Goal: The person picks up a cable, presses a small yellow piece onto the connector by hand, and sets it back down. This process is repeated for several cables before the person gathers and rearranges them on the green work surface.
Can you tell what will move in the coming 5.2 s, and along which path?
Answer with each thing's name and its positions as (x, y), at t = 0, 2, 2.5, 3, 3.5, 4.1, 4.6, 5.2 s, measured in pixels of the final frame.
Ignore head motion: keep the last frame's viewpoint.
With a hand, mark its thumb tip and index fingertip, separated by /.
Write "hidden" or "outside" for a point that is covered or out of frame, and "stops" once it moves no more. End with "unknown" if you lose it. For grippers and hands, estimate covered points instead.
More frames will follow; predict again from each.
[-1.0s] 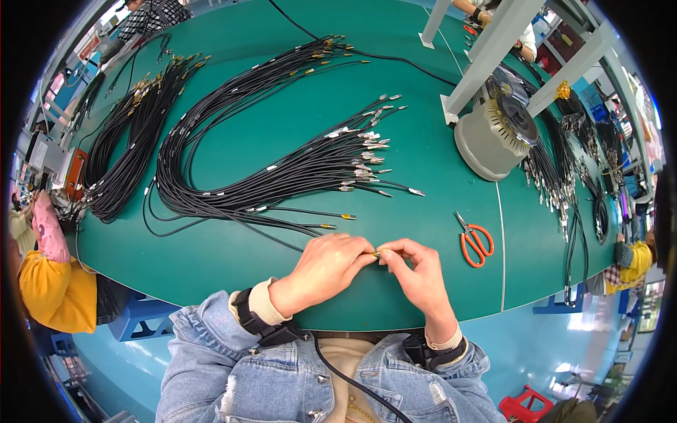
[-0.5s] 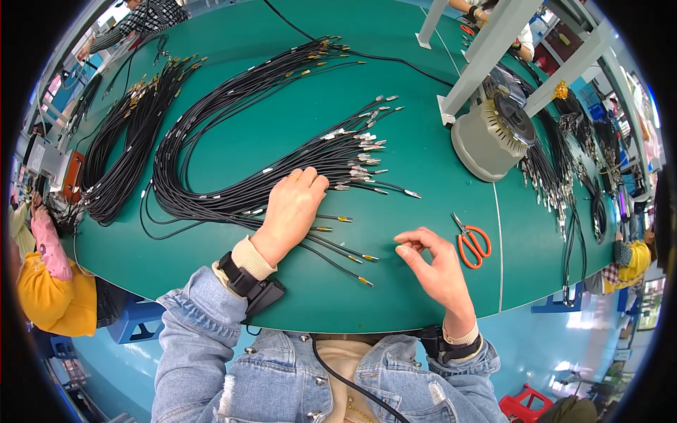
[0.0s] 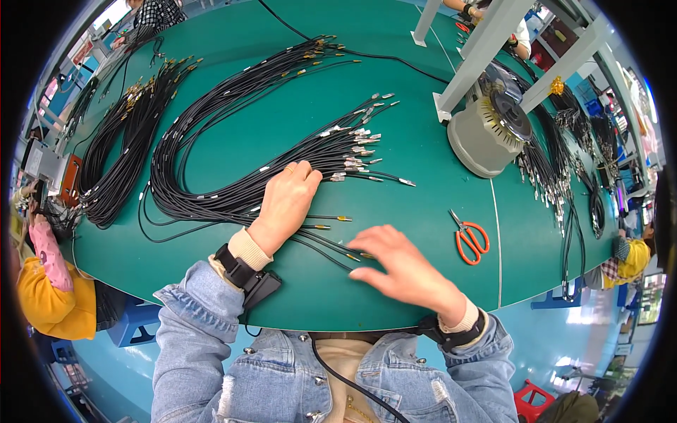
black cable with metal connector: (336, 262) (357, 249) (357, 249) (357, 249) hidden hidden hidden hidden
black cable with metal connector: (315, 179) hidden (328, 215) (332, 215) (322, 221) (322, 222) (323, 223) (328, 222)
small yellow tape piece: hidden (525, 145) (527, 141) (437, 187) (334, 218) (334, 220) (334, 221) hidden
right hand: (361, 268)/(358, 244) (534, 138)/(528, 143) (533, 135)/(531, 138) (438, 194)/(437, 191) (335, 226)/(335, 224) stops

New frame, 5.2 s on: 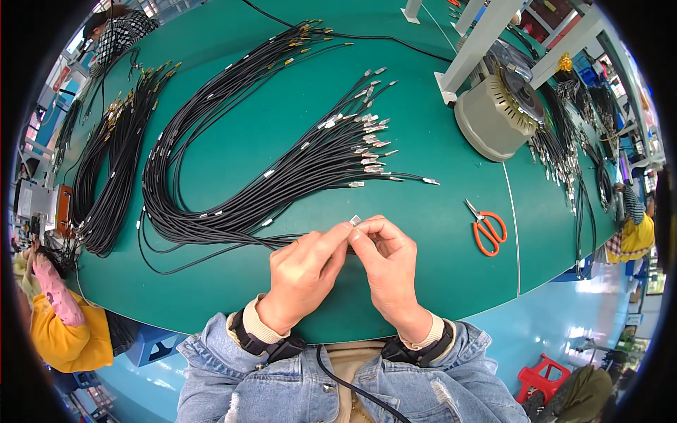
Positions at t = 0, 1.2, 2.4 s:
black cable with metal connector: (341, 231) (334, 236) (322, 253)
small yellow tape piece: hidden (345, 230) (333, 254)
left hand: (339, 240)/(341, 223) (335, 236)/(332, 237) (319, 245)/(322, 271)
right hand: (350, 234)/(350, 236) (348, 241)/(344, 240) (333, 255)/(327, 238)

